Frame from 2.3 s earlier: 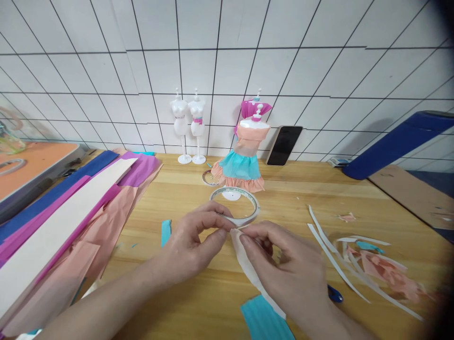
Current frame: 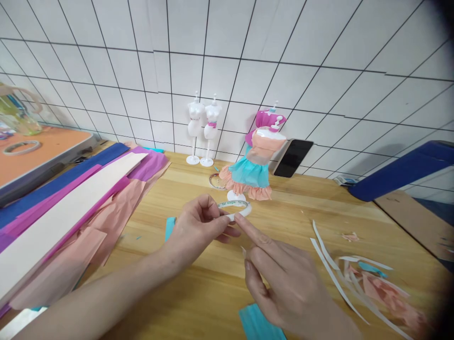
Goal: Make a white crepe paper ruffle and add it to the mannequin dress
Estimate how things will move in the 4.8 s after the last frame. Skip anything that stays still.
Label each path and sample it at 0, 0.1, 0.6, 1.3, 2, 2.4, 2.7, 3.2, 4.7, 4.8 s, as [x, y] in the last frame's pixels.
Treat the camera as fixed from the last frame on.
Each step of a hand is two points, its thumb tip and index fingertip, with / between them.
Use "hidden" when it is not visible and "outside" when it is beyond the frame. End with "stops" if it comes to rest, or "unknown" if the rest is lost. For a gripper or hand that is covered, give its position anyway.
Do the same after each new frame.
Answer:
white double-sided tape roll: [233, 210] [233, 210] [233, 210] [243, 229] [231, 222] [227, 212] [226, 206] [242, 224] [238, 222] [237, 220]
white crepe paper strip: [244, 251] [243, 251] [242, 250] [288, 272] [278, 271] [274, 277] [254, 293] [266, 259] [279, 256] [277, 255]
left hand: [236, 217]/[213, 220] [234, 217]/[214, 221] [240, 216]/[213, 217] [244, 226]/[238, 215] [238, 238]/[233, 233] [227, 224]/[229, 225] [224, 217]/[221, 221] [243, 235]/[245, 244] [254, 245]/[247, 251] [250, 243]/[243, 251]
right hand: [258, 263]/[254, 280] [258, 263]/[254, 280] [260, 264]/[254, 280] [272, 239]/[282, 249] [268, 236]/[274, 242] [259, 251]/[270, 260] [254, 277]/[266, 291] [261, 245]/[268, 263] [255, 236]/[265, 255] [253, 237]/[267, 258]

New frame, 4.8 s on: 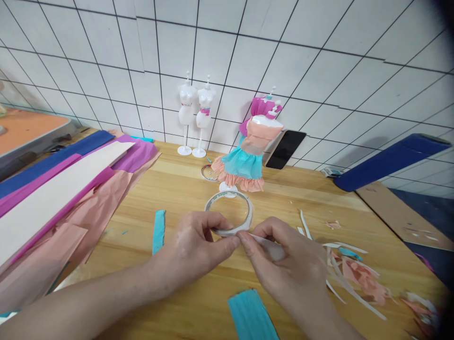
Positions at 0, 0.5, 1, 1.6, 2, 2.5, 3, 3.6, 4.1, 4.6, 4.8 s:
white double-sided tape roll: [228, 212] [232, 216] [235, 215] [238, 208] [234, 205] [235, 203] [232, 208] [221, 203] [217, 199] [228, 228] [231, 239]
white crepe paper strip: [268, 247] [268, 246] [252, 245] [253, 261] [256, 263] [265, 268] [258, 264] [243, 246] [251, 245] [247, 291] [245, 302]
left hand: [241, 236]/[233, 244] [235, 237]/[235, 249] [239, 231]/[235, 240] [235, 228]/[229, 233] [227, 228]/[235, 231] [227, 226]/[236, 229] [232, 235]/[233, 245] [221, 222]/[217, 235] [220, 219]/[221, 227] [228, 246]/[227, 256] [226, 262]/[223, 271]
right hand: [244, 230]/[258, 251] [241, 231]/[256, 251] [247, 239]/[255, 255] [252, 230]/[244, 232] [246, 225]/[249, 237] [249, 230]/[258, 243] [242, 224]/[250, 239] [239, 227]/[241, 239] [239, 235]/[238, 241] [264, 229]/[241, 215] [258, 240]/[236, 246]

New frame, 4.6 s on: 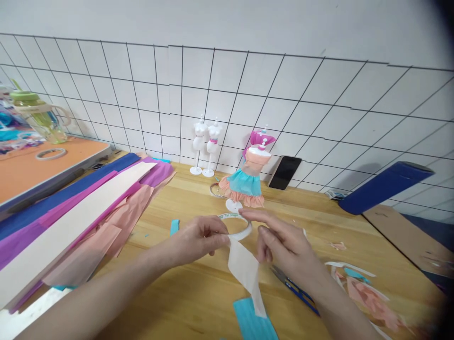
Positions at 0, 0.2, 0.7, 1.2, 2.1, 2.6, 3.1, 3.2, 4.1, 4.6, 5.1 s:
white double-sided tape roll: [232, 227] [234, 236] [226, 232] [201, 228] [207, 228] [216, 242] [230, 254] [230, 253] [216, 239] [220, 241] [220, 242]
white crepe paper strip: [245, 272] [243, 278] [239, 279] [235, 270] [237, 266] [240, 274] [242, 280] [242, 278] [243, 279] [248, 274] [249, 275]
mannequin in peach and turquoise dress: [248, 175] [248, 175] [248, 175] [248, 175] [250, 174] [239, 183] [235, 193] stops
left hand: [231, 238]/[231, 249] [230, 249]/[228, 259] [219, 245]/[217, 251] [206, 238]/[195, 250] [208, 239]/[202, 248] [214, 256]/[208, 264] [230, 269]/[226, 280] [230, 267]/[227, 280] [218, 254]/[214, 266] [221, 258]/[219, 272] [221, 258]/[220, 272]
right hand: [258, 229]/[242, 218] [255, 238]/[238, 242] [249, 245]/[239, 248] [243, 222]/[234, 229] [233, 205]/[233, 203] [219, 211]/[220, 210] [215, 221]/[214, 218] [215, 222]/[214, 218] [235, 267]/[239, 276] [236, 264]/[231, 268] [236, 265]/[236, 271]

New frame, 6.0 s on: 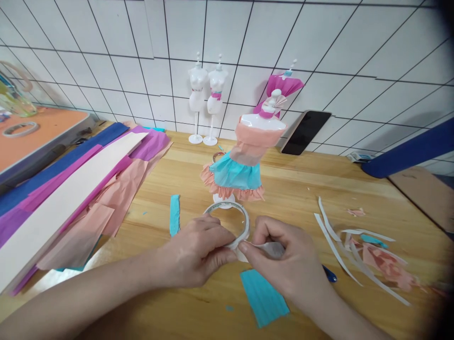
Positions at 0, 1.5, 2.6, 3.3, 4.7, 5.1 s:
white crepe paper strip: [264, 249] [263, 264] [254, 256] [252, 254] [248, 258] [247, 258]
left hand: [238, 258]/[231, 260] [228, 243]/[220, 256] [229, 253]/[218, 265] [228, 243]/[219, 257] [227, 240]/[209, 249] [229, 242]/[211, 251]
right hand: [245, 237]/[267, 257] [248, 253]/[247, 264] [241, 246]/[243, 237] [245, 248]/[239, 230] [243, 246]/[244, 259] [243, 245]/[246, 259]

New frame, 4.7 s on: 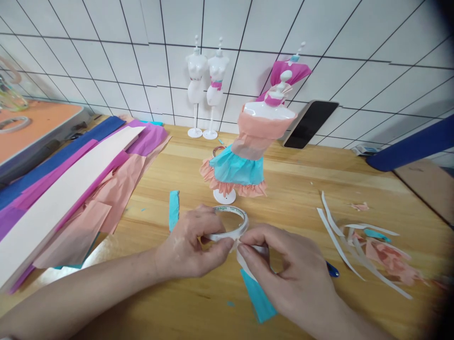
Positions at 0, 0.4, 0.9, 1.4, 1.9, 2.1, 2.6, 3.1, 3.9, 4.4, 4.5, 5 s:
white double-sided tape roll: [226, 223] [227, 223] [227, 224] [228, 226] [229, 224] [232, 218] [229, 212] [230, 215] [223, 218] [219, 221] [220, 219] [225, 218]
white crepe paper strip: [250, 257] [249, 257] [247, 257] [249, 258] [247, 253] [250, 251] [256, 247] [256, 249] [256, 265] [243, 263] [243, 261] [246, 244]
left hand: [228, 238]/[209, 248] [230, 240]/[211, 250] [232, 242]/[219, 255] [234, 252]/[216, 250] [240, 235]/[220, 250] [239, 235]/[225, 245] [238, 238]/[226, 243] [243, 242]/[229, 246] [251, 258]/[221, 256] [216, 239]/[206, 246] [215, 239]/[207, 246] [221, 238]/[217, 247]
right hand: [245, 244]/[245, 258] [244, 243]/[248, 258] [244, 242]/[252, 259] [240, 238]/[237, 236] [243, 234]/[237, 222] [252, 236]/[247, 219] [251, 233]/[254, 248] [248, 238]/[247, 249] [247, 232]/[255, 249] [238, 234]/[248, 248] [241, 237]/[245, 249] [240, 236]/[248, 253]

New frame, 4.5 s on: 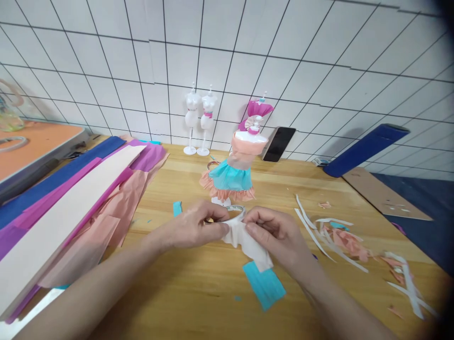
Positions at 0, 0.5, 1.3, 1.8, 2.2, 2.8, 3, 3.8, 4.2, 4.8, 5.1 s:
white double-sided tape roll: [227, 214] [230, 214] [232, 221] [223, 223] [223, 231] [224, 218] [224, 219] [218, 220] [216, 230] stops
white crepe paper strip: [248, 243] [248, 232] [242, 234] [233, 234] [235, 245] [241, 243] [240, 243] [238, 241] [230, 243] [225, 244] [230, 246]
left hand: [225, 230]/[220, 238] [229, 230]/[226, 239] [228, 218]/[222, 240] [218, 206]/[228, 216] [224, 229]/[233, 229] [222, 234]/[241, 222] [224, 230]/[241, 222] [226, 237]/[248, 220] [223, 232]/[230, 213] [217, 229]/[213, 251] [225, 245]/[212, 256]
right hand: [245, 224]/[248, 236] [243, 228]/[251, 240] [242, 230]/[255, 242] [235, 228]/[246, 237] [236, 237]/[245, 248] [240, 241]/[244, 249] [240, 241]/[245, 249] [240, 242]/[244, 249] [233, 242]/[238, 247] [231, 244]/[236, 249] [230, 247]/[235, 252]

